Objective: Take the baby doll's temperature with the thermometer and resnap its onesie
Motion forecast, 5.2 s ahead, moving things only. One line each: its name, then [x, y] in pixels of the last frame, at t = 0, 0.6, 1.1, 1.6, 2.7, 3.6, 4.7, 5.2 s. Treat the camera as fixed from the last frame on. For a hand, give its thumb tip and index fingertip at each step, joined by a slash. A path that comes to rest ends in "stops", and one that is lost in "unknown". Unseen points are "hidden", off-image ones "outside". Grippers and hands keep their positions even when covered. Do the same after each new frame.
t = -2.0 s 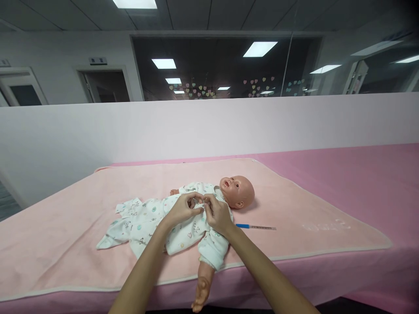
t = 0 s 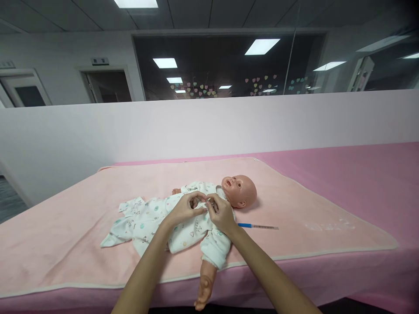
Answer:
left hand: [206, 209]/[207, 201] [205, 204]/[203, 201] [205, 206]/[204, 203] [203, 206]/[204, 201] [205, 206]/[202, 196] [199, 206]/[203, 203] [202, 204]/[200, 196] [202, 204]/[197, 193]

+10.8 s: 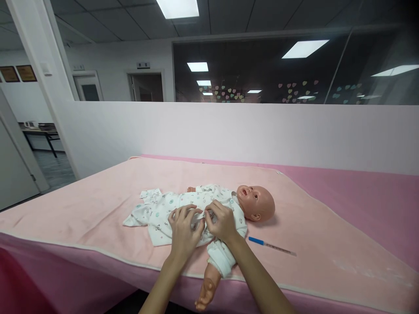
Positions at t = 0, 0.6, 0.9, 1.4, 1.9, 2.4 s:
left hand: [201, 219]/[203, 214] [202, 220]/[200, 220] [199, 220]/[200, 218] [200, 219]/[202, 217] [197, 219]/[197, 218] [193, 218]/[195, 216]

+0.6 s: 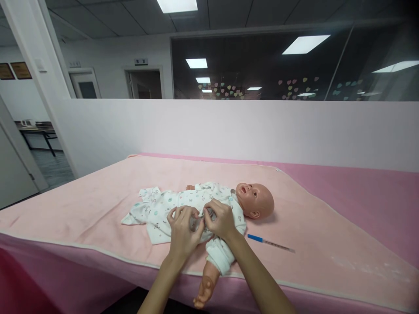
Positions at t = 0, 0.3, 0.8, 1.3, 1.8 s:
left hand: [201, 218]/[198, 218] [197, 218]/[198, 216] [198, 218]/[201, 215] [196, 217]/[195, 216] [191, 216]/[193, 215]

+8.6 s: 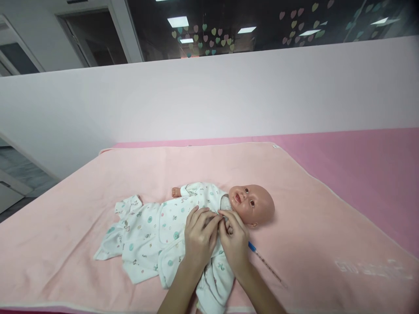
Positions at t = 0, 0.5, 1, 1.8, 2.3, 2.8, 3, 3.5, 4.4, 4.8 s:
white patterned baby onesie: [178, 234] [177, 245] [176, 248] [174, 248] [174, 249] [174, 247] [174, 247] [170, 252] [170, 250] [172, 248]
left hand: [215, 222]/[224, 218] [211, 226]/[214, 228] [212, 227]/[215, 233] [198, 235]/[202, 231] [195, 235]/[200, 232] [197, 230]/[201, 227] [200, 233]/[201, 223] [201, 234]/[203, 226] [197, 241]/[202, 226] [184, 252]/[183, 241]
right hand: [225, 220]/[217, 213] [222, 223]/[214, 216] [222, 220]/[217, 221] [223, 221]/[219, 222] [222, 221]/[218, 222] [222, 220]/[219, 221] [223, 220]/[220, 220] [215, 231]/[211, 218] [217, 236]/[211, 237] [219, 237]/[212, 240]

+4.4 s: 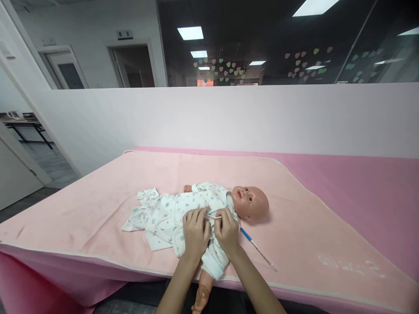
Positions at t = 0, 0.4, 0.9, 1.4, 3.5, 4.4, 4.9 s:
thermometer with blue end: [257, 249] [257, 249] [257, 249] [257, 249] [243, 199] hidden hidden
left hand: [205, 221]/[209, 210] [195, 226]/[194, 219] [193, 229]/[196, 226] [198, 230]/[198, 223] [205, 173]/[204, 175] [211, 197]/[215, 200] [194, 193]/[199, 191]
right hand: [221, 219]/[215, 220] [222, 220]/[216, 222] [222, 221]/[217, 224] [221, 221]/[217, 224] [251, 209]/[248, 207] [227, 195]/[219, 195] [237, 203]/[232, 196]

